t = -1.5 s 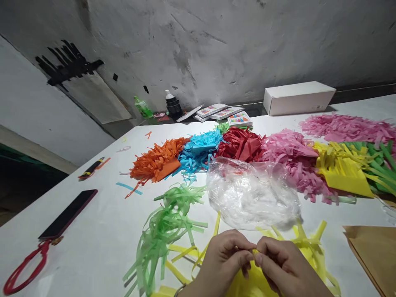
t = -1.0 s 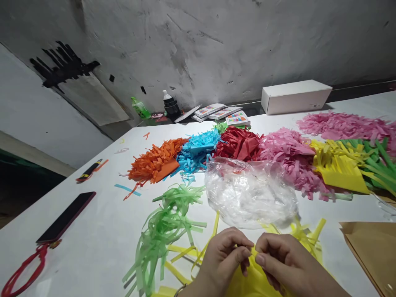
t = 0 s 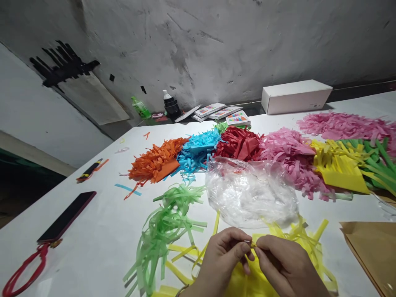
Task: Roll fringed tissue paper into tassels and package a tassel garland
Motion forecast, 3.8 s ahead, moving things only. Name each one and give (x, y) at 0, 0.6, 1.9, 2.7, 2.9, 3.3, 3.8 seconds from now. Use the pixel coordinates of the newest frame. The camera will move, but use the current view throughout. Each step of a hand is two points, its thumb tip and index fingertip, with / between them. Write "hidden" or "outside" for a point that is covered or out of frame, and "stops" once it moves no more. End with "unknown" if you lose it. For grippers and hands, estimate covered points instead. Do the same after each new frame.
right hand: (258, 250)/(262, 268) (254, 247)/(257, 267) (254, 252)/(255, 270) (255, 251)/(254, 265) (255, 252)/(256, 269) (256, 248)/(257, 264) (255, 247)/(258, 265)

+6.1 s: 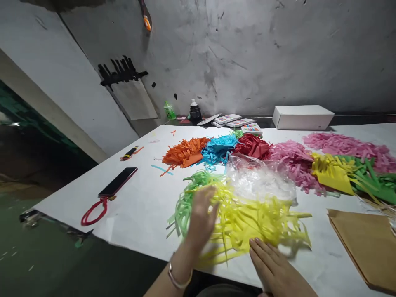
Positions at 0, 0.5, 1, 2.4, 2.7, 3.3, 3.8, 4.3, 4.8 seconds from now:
yellow fringed tissue sheet: (254, 227) (271, 233) (273, 233) (271, 240) (272, 239) (279, 241) (272, 239) (267, 232) (264, 228)
stack of yellow fringed tissue: (260, 231) (277, 239) (276, 241) (272, 246) (273, 246) (282, 250) (273, 254) (269, 254) (266, 248)
bunch of loose yellow paper strips: (213, 195) (190, 186) stops
left hand: (218, 204)/(220, 190) (217, 206)/(217, 196) (255, 257)/(260, 245) (262, 259)/(267, 252) (259, 251)/(268, 254) (259, 253)/(270, 256) (262, 254)/(268, 254) (253, 222)/(251, 229) (249, 215)/(248, 219)
right hand: (255, 284)/(246, 253) (265, 271)/(264, 251) (310, 256)/(304, 246) (282, 256)/(292, 272) (279, 262)/(287, 264) (315, 236)/(317, 222) (289, 255)/(280, 252) (284, 227)/(286, 241) (280, 240)/(270, 237)

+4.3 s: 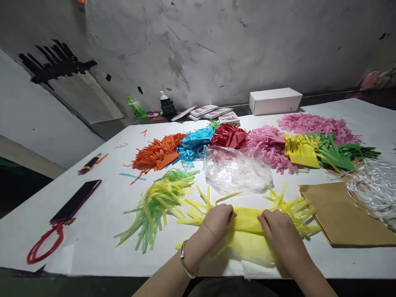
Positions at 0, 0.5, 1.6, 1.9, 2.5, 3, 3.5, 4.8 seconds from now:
yellow fringed tissue sheet: (246, 221) (243, 218) (244, 220) (239, 220) (244, 224) (245, 223) (240, 223) (240, 228)
stack of yellow fringed tissue: (249, 243) (246, 238) (246, 240) (241, 241) (246, 245) (247, 245) (243, 246) (241, 244)
left hand: (232, 214)/(232, 222) (229, 208)/(229, 212) (230, 216)/(228, 223) (231, 217)/(228, 222) (232, 227)/(231, 233) (230, 222)/(227, 227) (235, 228)/(232, 233) (229, 222)/(234, 227)
right hand: (261, 214)/(264, 226) (256, 228)/(248, 227) (264, 217)/(261, 223) (251, 225)/(244, 230) (261, 231)/(251, 233) (262, 223)/(259, 226) (247, 227)/(245, 234) (254, 240)/(243, 233)

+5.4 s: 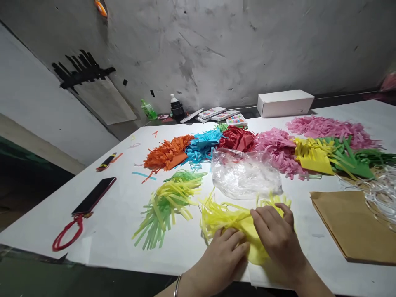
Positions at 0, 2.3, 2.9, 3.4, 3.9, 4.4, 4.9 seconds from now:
yellow fringed tissue sheet: (247, 231) (270, 223) (238, 226) (241, 224) (237, 233) (240, 237) (241, 235)
stack of yellow fringed tissue: (244, 221) (310, 162) stops
left hand: (246, 255)/(250, 250) (281, 238)/(278, 226) (226, 225)/(235, 221) (224, 223)/(233, 222) (233, 237)/(235, 239) (228, 234)/(229, 239) (236, 238)/(234, 243)
right hand: (259, 219)/(249, 214) (268, 231)/(266, 228) (252, 236)/(245, 231) (265, 228)/(251, 218) (244, 236)/(242, 244) (254, 233)/(250, 241) (246, 235)/(243, 244)

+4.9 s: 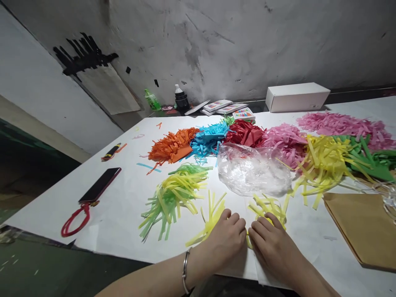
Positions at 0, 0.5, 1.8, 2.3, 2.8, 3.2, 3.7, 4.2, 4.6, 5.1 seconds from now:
yellow fringed tissue sheet: (248, 233) (250, 236) (249, 193) (250, 202) (254, 208) (255, 208) (250, 209) (298, 183) (306, 180) (306, 180)
pink fringed tissue sheet: (291, 139) (291, 139) (291, 139) (291, 139) (291, 139) (291, 139) (291, 139) (291, 139) (294, 133) (297, 129)
left hand: (243, 235)/(241, 240) (259, 224)/(253, 225) (248, 161)/(249, 162) (247, 179)/(241, 176) (248, 187)/(245, 185) (246, 188)/(245, 184) (234, 186)/(243, 187) (256, 162)/(267, 159) (298, 131)/(295, 128) (291, 130)/(290, 131)
right hand: (255, 233)/(251, 241) (265, 218)/(255, 218) (246, 177)/(247, 188) (247, 184)/(249, 195) (246, 188)/(253, 200) (248, 186)/(254, 200) (241, 191)/(243, 198) (281, 154)/(282, 151) (292, 141)/(293, 137) (291, 135)/(290, 133)

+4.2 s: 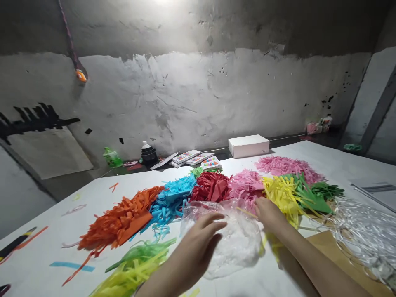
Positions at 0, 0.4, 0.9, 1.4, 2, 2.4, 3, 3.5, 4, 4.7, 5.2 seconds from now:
yellow fringed tissue sheet: (270, 239) (277, 229) stops
pink fringed tissue sheet: (251, 185) (255, 181) (256, 177) (256, 179) (255, 181) (256, 182) (256, 182) (256, 182) (256, 183) (260, 183) (263, 180)
left hand: (217, 234)/(228, 226) (256, 179)/(255, 175) (251, 179)/(251, 179) (254, 180)/(252, 184) (254, 182)/(252, 187) (255, 183)/(254, 186) (255, 183)/(253, 187) (257, 184)/(254, 188) (253, 186)/(255, 190) (254, 185)/(256, 186) (251, 185)/(251, 182)
right hand: (247, 206)/(249, 201) (255, 188)/(255, 184) (251, 184)/(251, 182) (255, 184)/(257, 185) (251, 185)/(257, 188) (252, 185)/(254, 183) (254, 185)/(255, 185) (253, 186)/(255, 186) (259, 186)/(259, 179) (258, 184)/(260, 180) (271, 167)/(274, 164)

